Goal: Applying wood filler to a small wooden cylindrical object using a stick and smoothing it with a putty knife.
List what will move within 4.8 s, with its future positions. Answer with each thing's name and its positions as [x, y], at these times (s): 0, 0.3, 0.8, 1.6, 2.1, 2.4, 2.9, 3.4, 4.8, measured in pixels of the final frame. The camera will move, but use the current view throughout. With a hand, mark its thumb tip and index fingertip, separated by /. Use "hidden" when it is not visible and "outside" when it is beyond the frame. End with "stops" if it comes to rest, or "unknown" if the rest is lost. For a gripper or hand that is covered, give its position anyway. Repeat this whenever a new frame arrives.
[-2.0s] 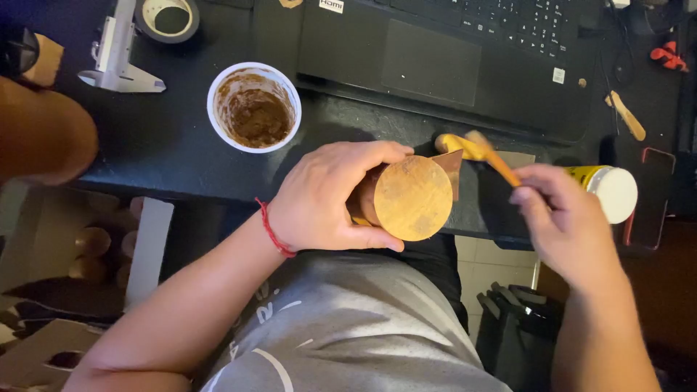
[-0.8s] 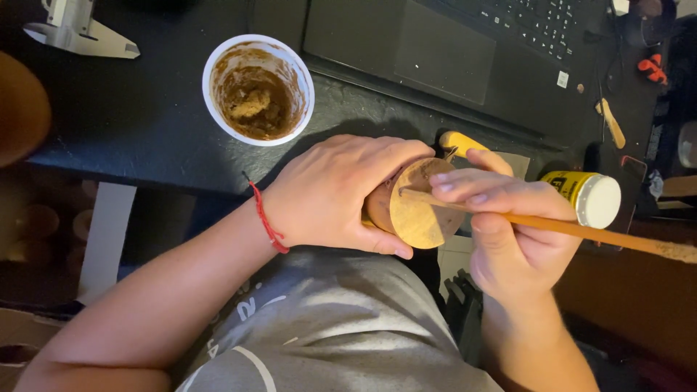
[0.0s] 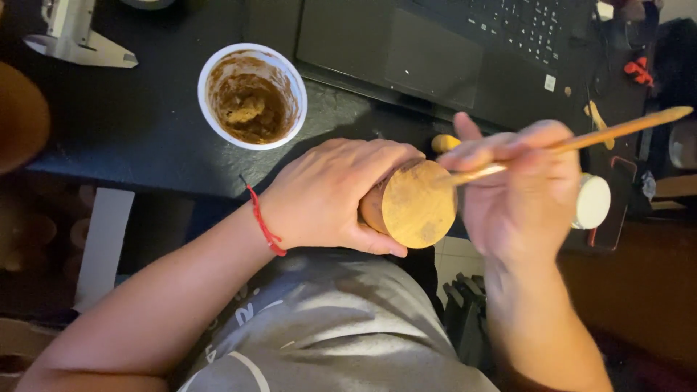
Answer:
small turned wooden cylinder: [412, 204] [411, 203] [347, 226] stops
thin orange stick: [566, 146] [617, 163] [429, 148] [325, 166] [322, 173] [369, 177] [320, 180] [327, 188] [460, 234]
white plastic cup of wood filler: [253, 97] [253, 97] [271, 111] [286, 167] [291, 171] [290, 169] [290, 173] [292, 170] [253, 106]
left hand: [404, 259]/[419, 158] [404, 261]/[415, 153] [290, 152]/[244, 55] [291, 151]/[275, 117] [294, 152]/[281, 125] [292, 148]/[279, 122] [295, 154]/[278, 125] [288, 150]/[276, 123] [296, 148]/[230, 55]
right hand: [533, 154]/[505, 159] [564, 171]/[568, 135] [459, 152]/[440, 140] [407, 190]/[380, 209] [368, 207]/[374, 202] [406, 183]/[392, 174] [383, 213]/[377, 228] [366, 207]/[374, 201] [483, 256]/[475, 242]

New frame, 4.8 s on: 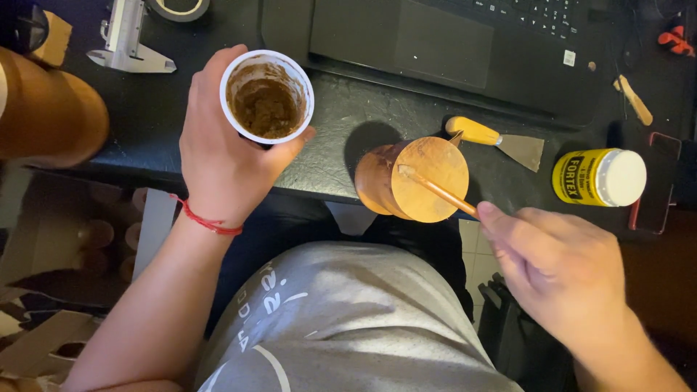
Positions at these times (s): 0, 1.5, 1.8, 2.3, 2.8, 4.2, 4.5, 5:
thin orange stick: [470, 209] [478, 196] [466, 200] [468, 198] [468, 197] [462, 183] [513, 164] [493, 171]
left hand: [307, 135]/[244, 53] [424, 234]/[429, 136] stops
right hand: [495, 231]/[485, 216] [528, 211]/[469, 194] [536, 222]/[476, 198] [520, 232]/[460, 190] [526, 234]/[483, 190] [491, 186]/[457, 168] [532, 170]/[509, 151] [509, 185]/[497, 163]

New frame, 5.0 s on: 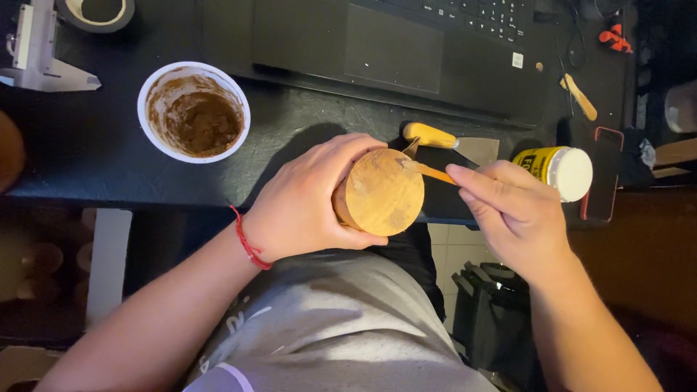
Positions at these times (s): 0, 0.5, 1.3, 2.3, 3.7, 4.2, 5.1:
thin orange stick: [450, 179] [446, 177] [457, 187] [483, 183] [438, 172] [445, 172] [464, 176]
right hand: [467, 191]/[453, 171] [495, 190]/[457, 173] [490, 198]/[465, 178] [497, 187]/[457, 170] [503, 175]/[450, 165] [494, 165]/[457, 165] [516, 175]/[470, 163]

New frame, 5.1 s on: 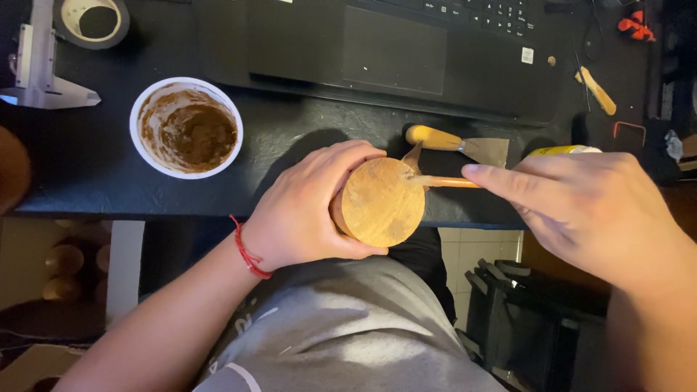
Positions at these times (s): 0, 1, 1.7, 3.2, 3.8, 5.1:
thin orange stick: [468, 183] [452, 177] [467, 216] [442, 252] [460, 258] [504, 198]
right hand: [524, 181]/[473, 170] [504, 177]/[458, 164] [486, 227]/[459, 199] [493, 260]/[448, 234] [500, 253]/[440, 254] [503, 202]/[498, 193]

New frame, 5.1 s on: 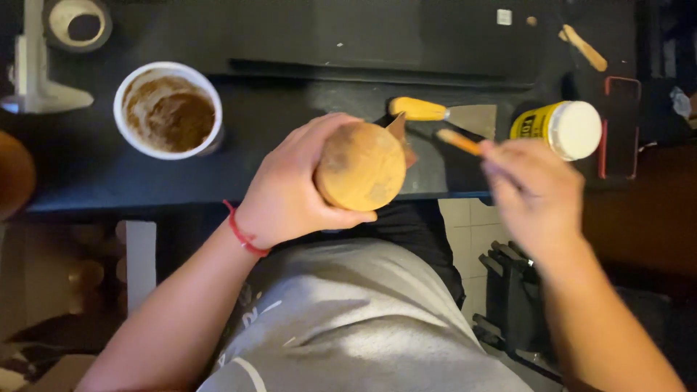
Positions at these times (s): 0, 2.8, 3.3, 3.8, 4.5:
small turned wooden cylinder: [360, 167] [332, 169] [332, 169] [332, 169] [344, 149]
thin orange stick: [477, 149] [449, 164] stops
yellow-handled putty knife: [445, 113] hidden hidden [485, 225] [414, 184]

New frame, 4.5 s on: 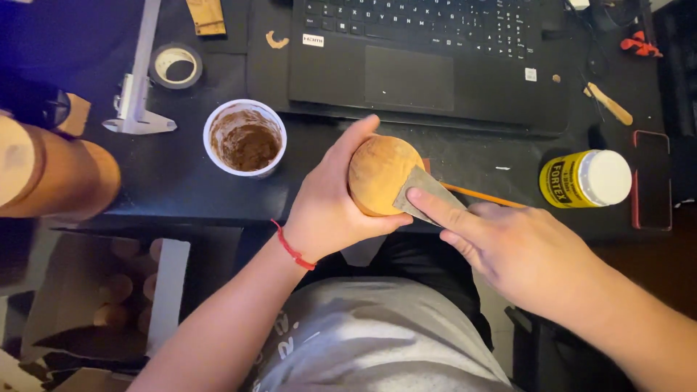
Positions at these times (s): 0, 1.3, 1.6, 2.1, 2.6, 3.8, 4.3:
yellow-handled putty knife: [449, 212] [462, 210] [461, 210] [463, 209] [466, 211] [452, 207] [448, 207]
left hand: [407, 224]/[372, 122] [401, 219]/[372, 140] stops
right hand: [449, 244]/[418, 197] [493, 250]/[431, 203] [487, 256]/[428, 205] [482, 253]/[433, 201] [493, 254]/[438, 207] [472, 248]/[426, 206] [467, 248]/[422, 204]

